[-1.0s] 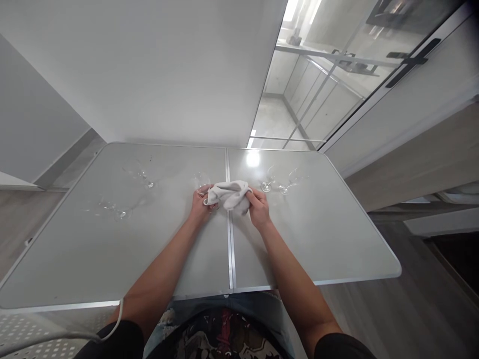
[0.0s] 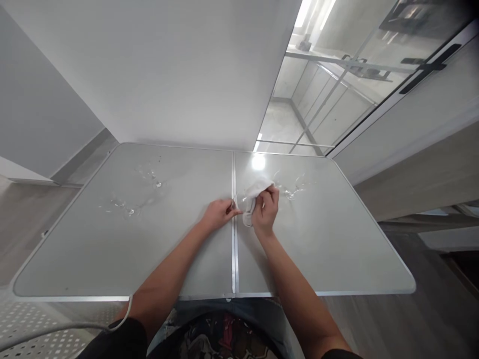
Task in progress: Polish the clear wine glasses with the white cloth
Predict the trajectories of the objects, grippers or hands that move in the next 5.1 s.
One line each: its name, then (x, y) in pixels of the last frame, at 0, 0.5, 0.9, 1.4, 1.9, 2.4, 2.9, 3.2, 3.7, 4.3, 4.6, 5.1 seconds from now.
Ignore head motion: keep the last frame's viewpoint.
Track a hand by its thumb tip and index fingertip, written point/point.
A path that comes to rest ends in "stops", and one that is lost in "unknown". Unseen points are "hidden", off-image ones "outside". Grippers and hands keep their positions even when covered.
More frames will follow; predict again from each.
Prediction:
white cloth: (253, 199) (245, 216) (243, 211) (251, 219) (250, 213) (248, 209) (248, 202) (250, 206) (244, 197) (248, 209) (247, 204) (243, 189)
clear wine glass: (242, 205) (235, 211) (234, 204) (237, 212) (237, 210) (238, 204) (239, 200) (241, 204) (239, 194) (238, 202) (240, 195) (236, 200)
left hand: (241, 211)/(230, 213) (233, 221)/(223, 221) (232, 212)/(220, 212) (239, 216)/(227, 225) (236, 210)/(227, 225) (241, 211)/(229, 217) (237, 207)/(228, 211) (240, 210)/(232, 216) (234, 199)/(233, 212) (236, 213)/(229, 215) (238, 201)/(234, 212) (234, 208)/(230, 212)
right hand: (257, 195)/(252, 195) (244, 219)/(236, 195) (242, 206)/(240, 186) (249, 209)/(242, 197) (251, 206)/(243, 195) (250, 203)/(243, 191) (252, 196)/(247, 187) (254, 198)/(254, 184) (252, 196)/(249, 182) (249, 195)/(241, 194) (251, 195)/(249, 182) (239, 208)/(229, 196)

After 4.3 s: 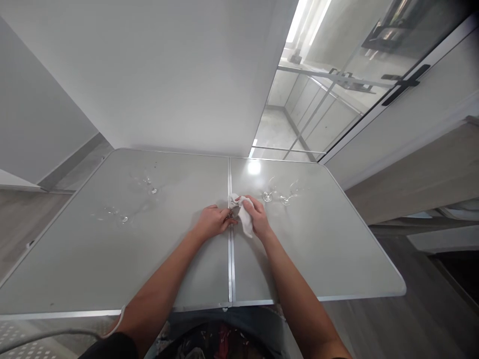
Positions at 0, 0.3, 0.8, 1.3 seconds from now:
white cloth: (244, 215) (243, 210) (239, 195) (248, 213)
left hand: (233, 219)/(226, 221) (234, 207)/(230, 218) (231, 214)/(226, 218) (237, 213)/(230, 219)
right hand: (245, 202)/(238, 201) (247, 202)/(245, 188) (236, 214)/(226, 202) (251, 202)/(239, 195)

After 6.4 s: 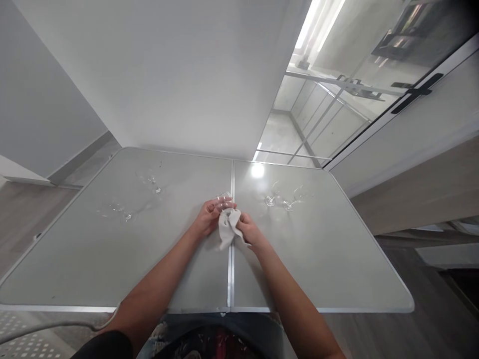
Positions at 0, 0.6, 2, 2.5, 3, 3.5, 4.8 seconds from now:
white cloth: (229, 226) (253, 209) (237, 216) (237, 217) (242, 220) (233, 228) (312, 228)
clear wine glass: (224, 204) (223, 201) (222, 212) (224, 209) (215, 201) (228, 209) (315, 205)
left hand: (219, 213)/(229, 201) (213, 203)/(220, 191) (233, 216)/(230, 213) (234, 215)/(230, 212) (225, 201)/(224, 196) (238, 217)/(242, 204) (233, 208)/(235, 209)
right hand: (228, 219)/(228, 223) (253, 204)/(252, 202) (233, 215)/(233, 205) (234, 215)/(234, 206) (247, 212)/(240, 217) (232, 217)/(229, 218) (314, 210)/(320, 210)

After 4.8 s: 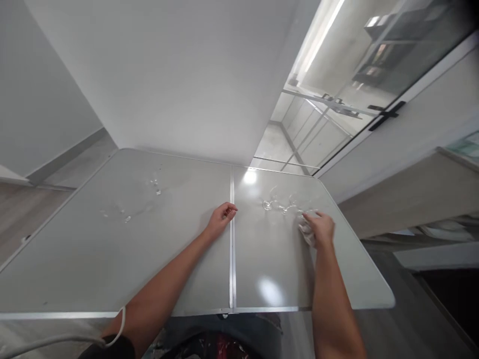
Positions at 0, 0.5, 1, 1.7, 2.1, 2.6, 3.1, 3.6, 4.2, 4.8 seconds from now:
white cloth: (307, 230) (261, 221) (196, 208) (243, 216) (235, 206) (259, 200) (240, 211) (243, 205) (243, 208) (243, 209)
clear wine glass: (156, 183) (156, 183) (173, 190) (226, 203) (215, 198) (238, 202) (233, 211) stops
right hand: (308, 213)/(313, 214) (184, 202)/(178, 187) (181, 188)/(185, 190) (248, 201)/(243, 194) (240, 203)/(240, 200) (256, 202)/(259, 200) (246, 209)/(242, 193) (249, 204)/(250, 187) (250, 209)/(245, 192) (251, 203)/(242, 194)

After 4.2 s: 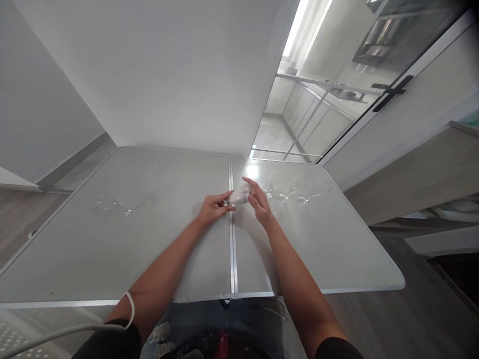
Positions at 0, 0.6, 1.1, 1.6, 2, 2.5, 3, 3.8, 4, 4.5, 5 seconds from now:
white cloth: (240, 195) (240, 196) (242, 196) (243, 200) (246, 194) (239, 185) (234, 199) (235, 189) (236, 196) (233, 195) (226, 205)
clear wine glass: (234, 198) (234, 199) (237, 199) (236, 202) (237, 198) (234, 197) (231, 197) (229, 196) (230, 198) (228, 197) (220, 190)
left hand: (235, 208)/(233, 191) (235, 207)/(232, 191) (235, 208)/(234, 192) (235, 209)/(237, 196) (235, 207)/(232, 190) (229, 199)/(239, 198) (232, 202)/(228, 207) (226, 194)/(221, 197) (234, 205)/(224, 204) (226, 195)/(224, 196) (222, 193)/(219, 177)
right hand: (247, 196)/(242, 179) (247, 189)/(238, 181) (249, 189)/(241, 190) (253, 193)/(245, 194) (254, 183)/(250, 181) (253, 185)/(244, 179) (228, 205)/(223, 199) (230, 201)/(225, 190) (233, 200)/(228, 195) (243, 189)/(235, 196) (220, 200)/(219, 194)

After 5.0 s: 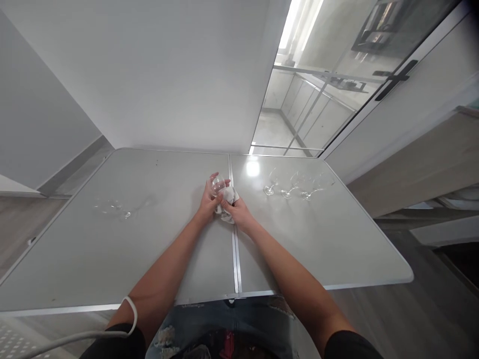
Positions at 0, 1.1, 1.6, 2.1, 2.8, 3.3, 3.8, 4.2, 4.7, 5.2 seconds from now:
white cloth: (227, 203) (222, 205) (222, 203) (221, 202) (230, 200) (224, 208) (226, 212) (228, 220) (230, 218) (280, 232)
clear wine glass: (219, 188) (218, 190) (218, 190) (217, 189) (209, 184) (214, 184) (202, 181) (222, 191) (222, 191) (276, 196)
left hand: (222, 192)/(218, 175) (216, 189)/(219, 180) (216, 188)/(220, 181) (215, 190)/(220, 181) (208, 186)/(205, 173) (216, 191)/(208, 175) (204, 185)/(199, 173) (220, 195)/(220, 179) (221, 201)/(222, 177) (221, 193)/(223, 204)
right hand: (220, 199)/(220, 193) (220, 202)/(226, 203) (221, 201)/(226, 204) (224, 201)/(227, 203) (236, 192)/(240, 190) (228, 196)/(229, 192) (233, 200)/(229, 194) (222, 203)/(223, 201) (226, 202)/(225, 202) (279, 205)/(275, 210)

